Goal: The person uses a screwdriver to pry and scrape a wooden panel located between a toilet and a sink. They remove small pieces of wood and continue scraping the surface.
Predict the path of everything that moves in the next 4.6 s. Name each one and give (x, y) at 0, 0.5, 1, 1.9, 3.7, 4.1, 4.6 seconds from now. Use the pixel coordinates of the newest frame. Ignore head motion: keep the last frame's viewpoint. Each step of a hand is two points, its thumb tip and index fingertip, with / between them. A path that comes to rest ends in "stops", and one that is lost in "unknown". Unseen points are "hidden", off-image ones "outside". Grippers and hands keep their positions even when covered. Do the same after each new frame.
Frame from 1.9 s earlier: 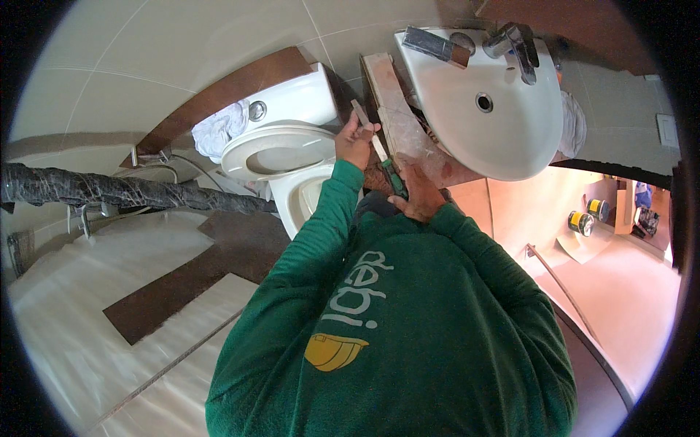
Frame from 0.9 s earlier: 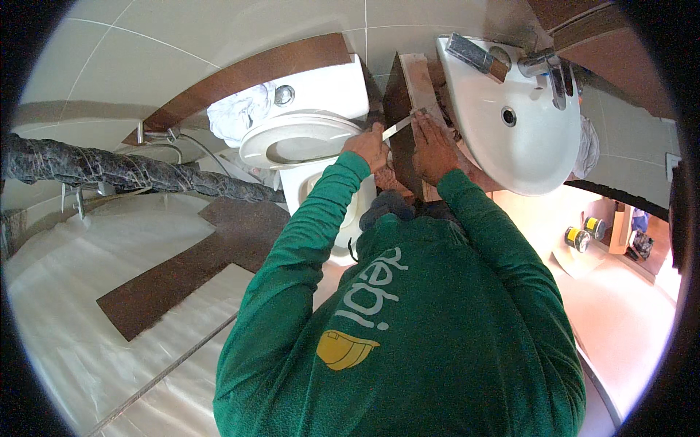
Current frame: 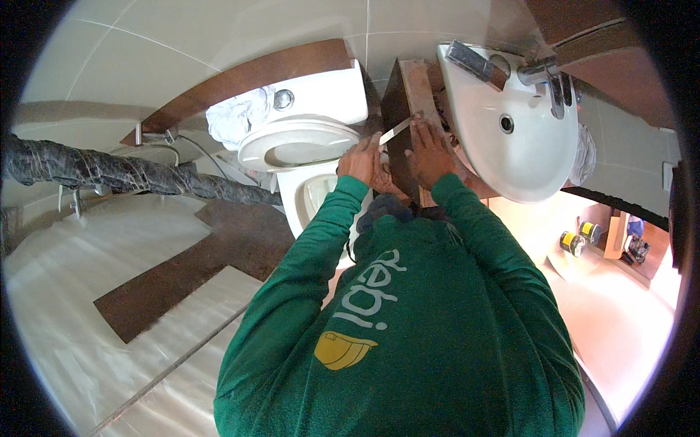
green-handled flat metal file: (384, 139) (382, 139) (384, 140) (422, 164) (551, 212) (549, 209) (530, 213)
left hand: (381, 149)/(379, 135) (374, 157)/(385, 129) (376, 158)/(386, 130) (404, 160)/(401, 162) (491, 228)/(480, 238) (498, 226)/(487, 226) (461, 216)/(453, 218)
right hand: (409, 152)/(415, 123) (398, 154)/(414, 123) (400, 155)/(414, 122) (434, 201)/(440, 194) (551, 238)/(549, 234) (548, 234)/(547, 232) (534, 239)/(533, 226)

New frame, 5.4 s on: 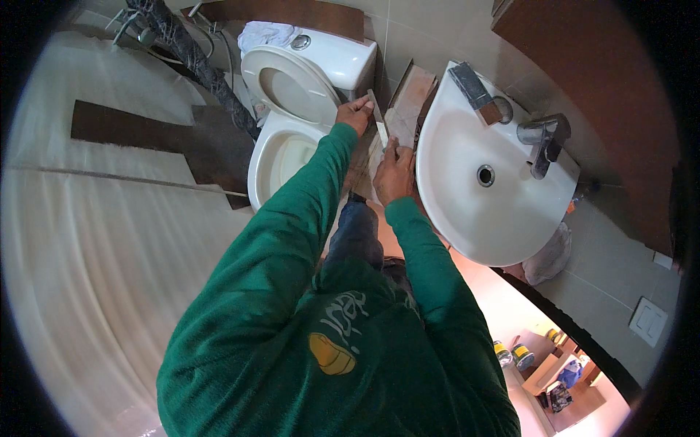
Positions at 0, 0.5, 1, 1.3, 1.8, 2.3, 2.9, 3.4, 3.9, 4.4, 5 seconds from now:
green-handled flat metal file: (383, 133) (386, 131) (382, 140) (383, 141) (351, 125) (346, 127) (349, 111) (348, 110) (356, 113) (354, 114) (377, 112)
left hand: (371, 103)/(372, 97) (379, 103)/(380, 96) (375, 108)/(377, 102) (373, 124)/(377, 120) (352, 99)/(353, 96) (371, 125)/(376, 115) (379, 119)/(389, 107) (338, 122)/(347, 102) (339, 118)/(325, 108) (340, 116)/(317, 109) (363, 116)/(339, 111)
right hand: (385, 160)/(394, 137) (385, 159)/(392, 136) (381, 167)/(391, 143) (382, 173)/(390, 147) (377, 172)/(384, 150) (378, 172)/(384, 152) (376, 135)/(399, 110) (366, 132)/(400, 108) (370, 143)/(406, 114) (377, 146)/(407, 114) (386, 144)/(430, 115)

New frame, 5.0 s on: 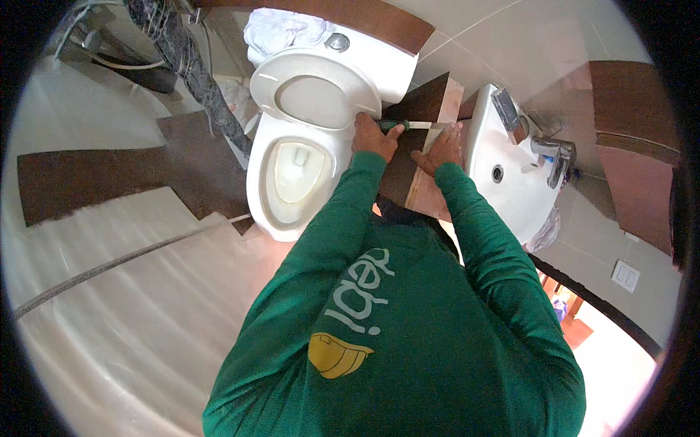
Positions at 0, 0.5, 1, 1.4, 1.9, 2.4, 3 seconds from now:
green-handled flat metal file: (411, 125) (391, 126) (391, 126) (396, 152) (431, 165) (431, 159) (449, 217)
left hand: (398, 130)/(366, 121) (377, 133)/(346, 126) (379, 132)/(347, 127) (378, 165)/(352, 157) (396, 196)/(389, 183) (418, 126)/(414, 115) (421, 146)/(424, 120)
right hand: (413, 152)/(452, 124) (404, 158)/(436, 125) (406, 154)/(441, 124) (415, 168)/(440, 155) (415, 191)/(423, 182) (429, 186)/(439, 173) (440, 237)/(449, 228)

